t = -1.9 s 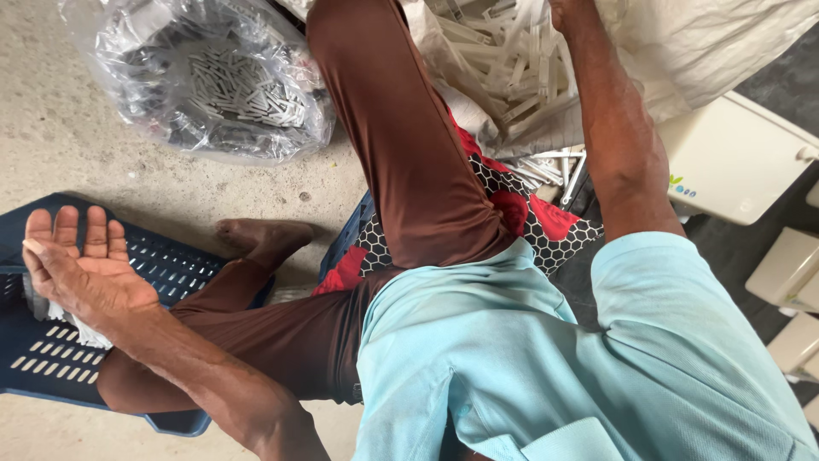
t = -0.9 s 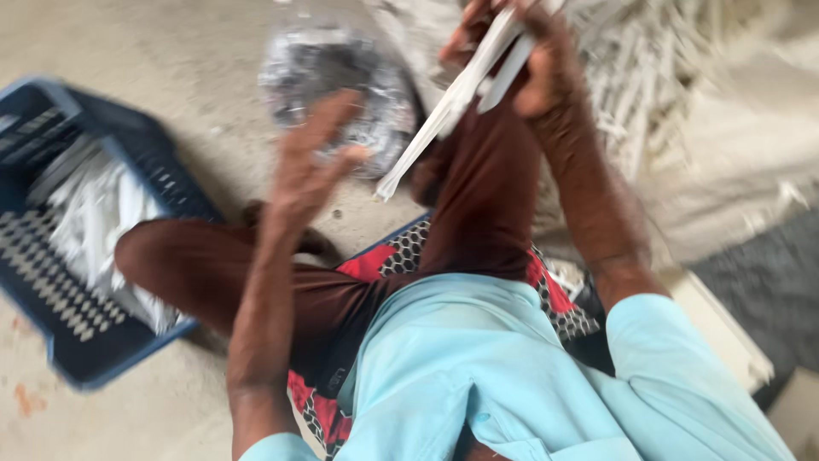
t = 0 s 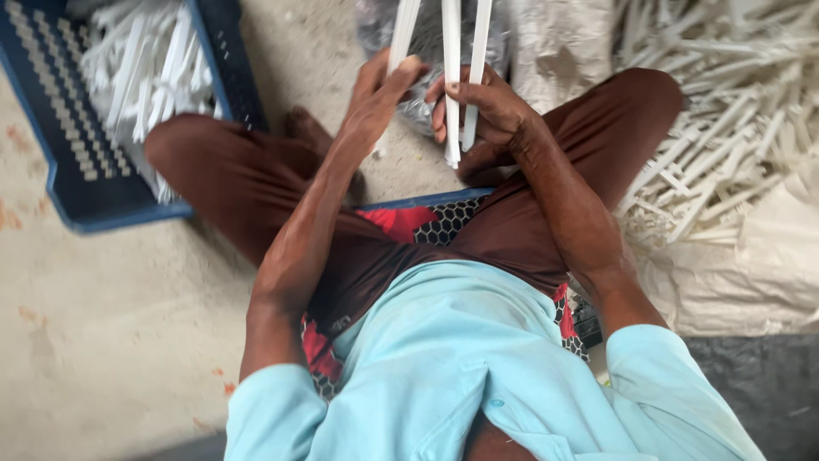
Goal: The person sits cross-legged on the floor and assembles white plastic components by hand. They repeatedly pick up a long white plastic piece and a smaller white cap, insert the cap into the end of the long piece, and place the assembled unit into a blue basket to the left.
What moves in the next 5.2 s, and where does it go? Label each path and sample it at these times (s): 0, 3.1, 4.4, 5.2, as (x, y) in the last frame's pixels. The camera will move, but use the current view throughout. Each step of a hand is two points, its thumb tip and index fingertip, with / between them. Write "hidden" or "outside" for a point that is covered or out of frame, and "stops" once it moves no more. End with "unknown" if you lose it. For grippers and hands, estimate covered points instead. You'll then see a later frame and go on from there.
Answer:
bunch of long white plastic pieces: (442, 64) hidden (380, 64) (386, 74)
handful of small white caps: hidden (472, 26) (480, 64) hidden
right hand: (450, 87)/(435, 90) outside (478, 70)/(482, 61) (480, 51)/(478, 65)

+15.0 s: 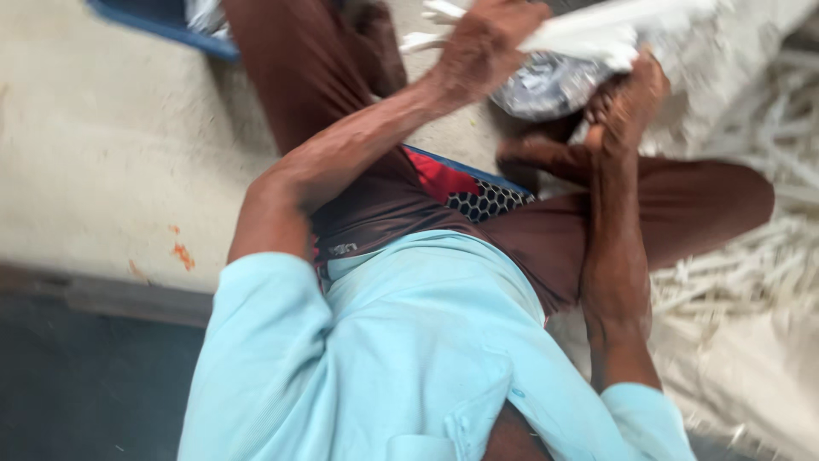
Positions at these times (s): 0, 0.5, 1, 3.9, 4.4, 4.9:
bunch of long white plastic pieces: (557, 36) outside outside (493, 41) stops
handful of small white caps: hidden (593, 105) (602, 57) hidden hidden hidden
right hand: (653, 29)/(619, 44) (600, 58)/(599, 67) (598, 51)/(611, 41) unknown

